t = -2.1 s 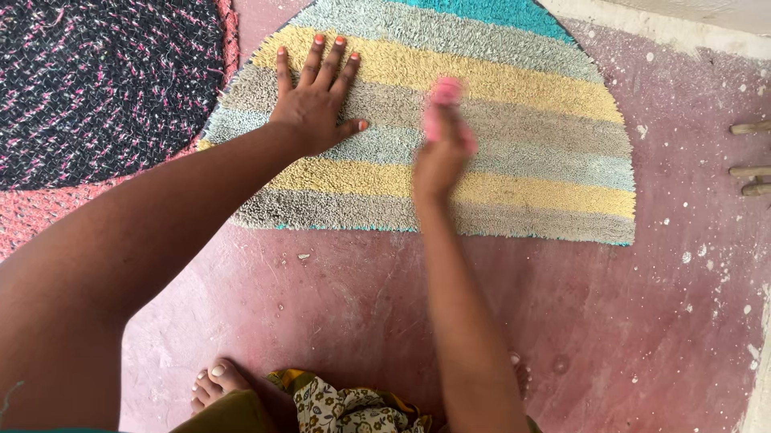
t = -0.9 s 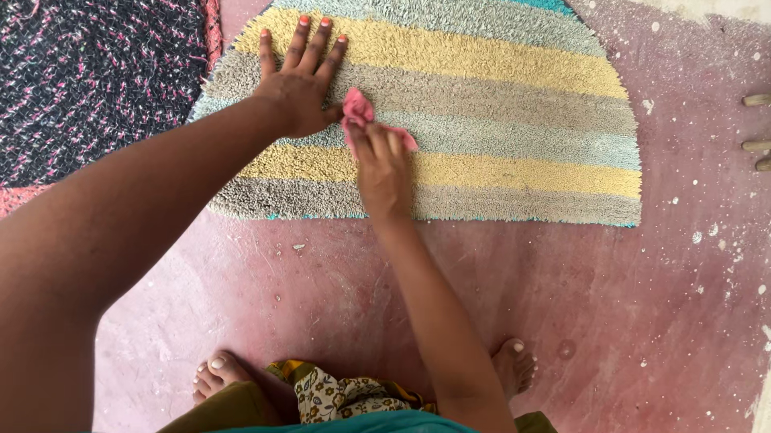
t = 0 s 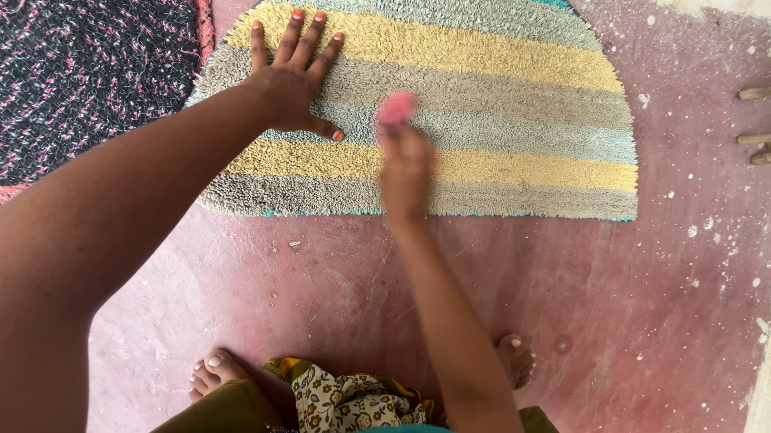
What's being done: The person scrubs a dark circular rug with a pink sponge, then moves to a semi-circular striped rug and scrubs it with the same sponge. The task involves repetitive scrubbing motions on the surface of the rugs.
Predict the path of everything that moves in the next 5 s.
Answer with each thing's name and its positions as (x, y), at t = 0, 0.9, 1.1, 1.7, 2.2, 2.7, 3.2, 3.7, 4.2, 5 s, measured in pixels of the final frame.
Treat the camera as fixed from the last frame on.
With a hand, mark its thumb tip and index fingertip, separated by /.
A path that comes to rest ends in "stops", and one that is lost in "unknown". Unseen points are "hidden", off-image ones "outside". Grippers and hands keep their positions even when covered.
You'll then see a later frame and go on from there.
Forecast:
pink scrubbing cloth: (395, 113) (515, 115) (416, 105) (559, 130) (422, 112) (592, 130) (471, 122) (561, 95) (518, 46) (570, 43)
left hand: (339, 144)/(338, 35) (340, 142)/(342, 36) (337, 141)/(338, 34) (335, 144)/(335, 40) (334, 143)/(334, 40) (331, 149)/(331, 46) (331, 148)/(351, 48) (328, 150)/(349, 46) (334, 150)/(342, 31) (325, 154)/(338, 33)
right hand: (400, 144)/(383, 116) (503, 127)/(499, 120) (406, 133)/(408, 119) (557, 132)/(543, 138) (411, 127)/(400, 123) (585, 142)/(586, 123) (457, 136)/(451, 105) (552, 98)/(568, 76) (490, 61)/(492, 39) (567, 61)/(576, 38)

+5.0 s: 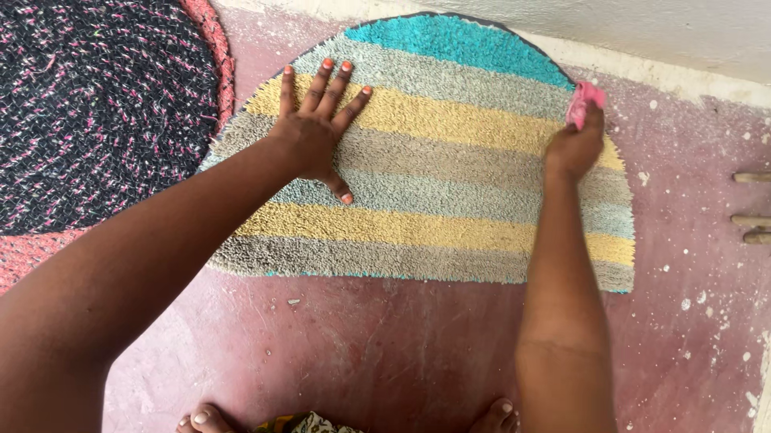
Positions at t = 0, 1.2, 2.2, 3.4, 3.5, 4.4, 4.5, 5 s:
pink scrubbing cloth: (584, 105) (477, 76) (385, 119) (512, 103) (512, 103) (272, 118) (348, 109) (403, 136)
semi-circular striped rug: (428, 160) (428, 160) (428, 160) (490, 176) (475, 181) stops
left hand: (346, 206)/(366, 88) (353, 206)/(370, 90) (302, 194)/(255, 98) (437, 214)/(423, 155) (424, 214)/(411, 160) (305, 200)/(241, 137) (302, 195)/(241, 137) (285, 183)/(240, 129)
right hand: (580, 122)/(590, 101) (452, 84)/(451, 65) (362, 140)/(360, 110) (515, 132)/(517, 102) (512, 133)/(518, 103) (307, 140)/(275, 115) (363, 108)/(348, 92) (394, 165)/(375, 132)

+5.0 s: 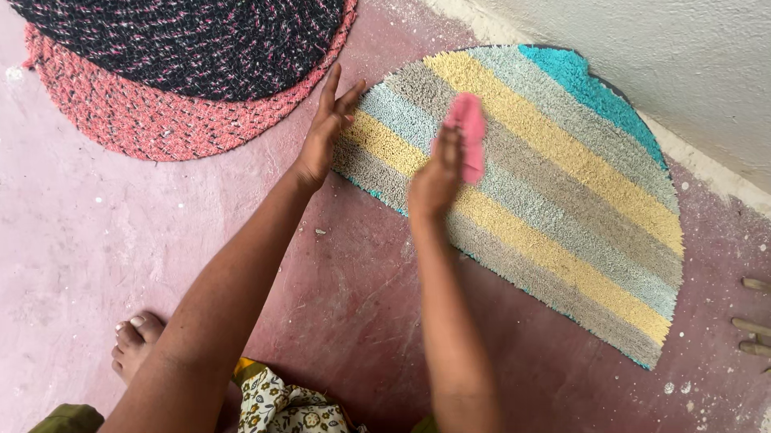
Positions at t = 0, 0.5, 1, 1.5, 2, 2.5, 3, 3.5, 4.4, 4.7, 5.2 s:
pink scrubbing cloth: (466, 133) (461, 139) (420, 118) (376, 133) (378, 136) (437, 173) (350, 105) (447, 126) (457, 99) (434, 74) (402, 89)
left hand: (351, 121)/(334, 62) (341, 119)/(328, 63) (344, 117)/(344, 69) (385, 159)/(371, 120) (344, 162)/(357, 151) (414, 205)/(419, 185) (330, 133)/(342, 112) (421, 142)/(445, 129) (438, 130)/(468, 116) (408, 98)/(430, 79) (369, 92)/(411, 67)
right hand: (447, 158)/(444, 119) (479, 144)/(473, 123) (408, 155)/(402, 122) (429, 145)/(442, 115) (455, 148)/(483, 124) (451, 144)/(480, 120) (448, 143)/(474, 122) (474, 148)/(477, 123) (476, 152)/(482, 128) stops

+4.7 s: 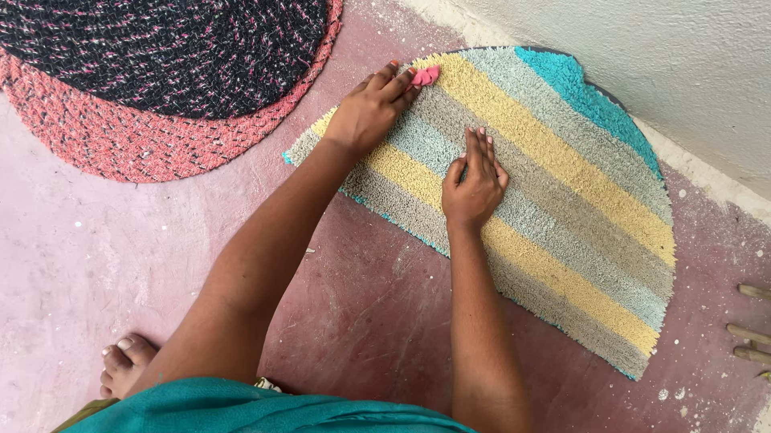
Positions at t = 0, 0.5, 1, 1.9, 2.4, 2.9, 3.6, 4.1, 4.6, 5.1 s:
pink scrubbing cloth: (423, 77) (392, 93) (360, 152) (400, 117) (356, 78) (386, 103) (462, 115) (385, 71) (450, 146) (495, 240)
semi-circular striped rug: (510, 189) (510, 189) (510, 189) (510, 189) (510, 189) (510, 189) (510, 189) (510, 189) (510, 189) (504, 213)
left hand: (397, 101)/(420, 83) (358, 97)/(400, 71) (372, 126)/(376, 119) (400, 144)/(420, 119) (340, 113)/(354, 87) (365, 128)/(391, 114) (431, 144)/(470, 122) (370, 103)/(394, 74) (412, 159)/(461, 120) (393, 111)/(398, 56)
right hand: (466, 157)/(471, 132) (465, 158)/(471, 134) (469, 157)/(474, 134) (470, 158)/(475, 135) (468, 156)/(474, 132) (467, 159)/(472, 135) (465, 161)/(473, 137) (458, 160)/(480, 129) (464, 153)/(471, 131) (506, 224)/(526, 224)

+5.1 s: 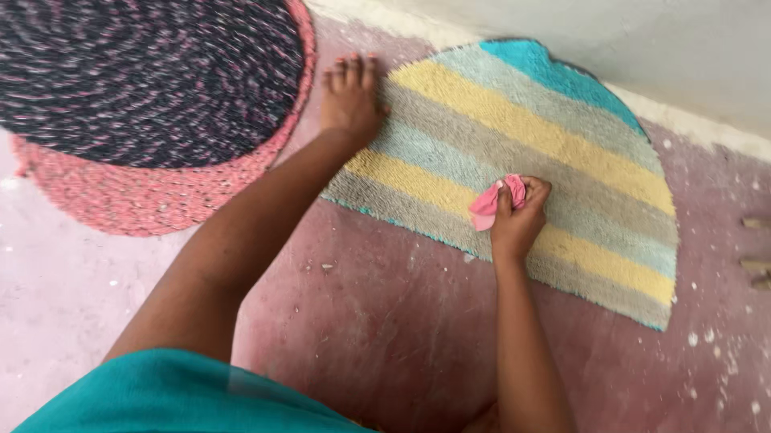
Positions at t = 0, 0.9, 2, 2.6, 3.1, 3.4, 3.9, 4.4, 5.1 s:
pink scrubbing cloth: (498, 200) (456, 169) (481, 174) (491, 169) (404, 146) (476, 139) (421, 138) (440, 160) (446, 163)
semi-circular striped rug: (501, 173) (460, 123) (423, 95) stops
left hand: (381, 101)/(376, 50) (332, 65)/(349, 38) (360, 142)/(360, 105) stops
right hand: (505, 183)/(524, 179) (448, 179)/(463, 154) (480, 190)/(478, 165) (494, 175)/(494, 161) (401, 161)/(395, 145) (473, 146)/(472, 137) (420, 155)/(415, 138) (441, 165)/(434, 159) (447, 180)/(442, 155)

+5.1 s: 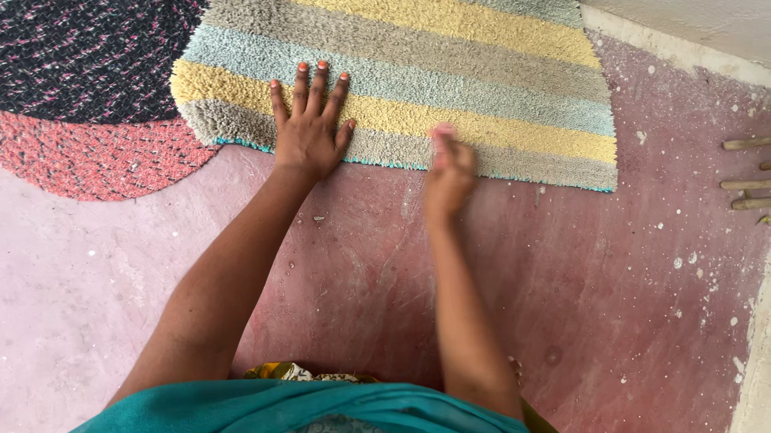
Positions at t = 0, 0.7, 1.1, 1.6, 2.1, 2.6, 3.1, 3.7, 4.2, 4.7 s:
pink scrubbing cloth: (442, 137) (544, 158) (474, 132) (399, 96) (561, 133) (366, 76) (561, 101) (430, 119) (508, 152) (454, 142)
left hand: (353, 119)/(344, 73) (350, 121)/(340, 74) (352, 118)/(344, 71) (354, 120)/(346, 69) (356, 121)/(349, 70) (354, 121)/(345, 70) (354, 119)/(345, 66) (351, 128)/(358, 68) (347, 126)/(351, 72) (337, 127)/(339, 73)
right hand: (444, 155)/(437, 129) (547, 167)/(541, 161) (476, 142)/(473, 117) (401, 100)/(403, 97) (563, 145)/(561, 135) (357, 92)/(357, 81) (556, 102)/(558, 108) (419, 125)/(411, 138) (501, 157)/(505, 154) (445, 144)/(440, 145)

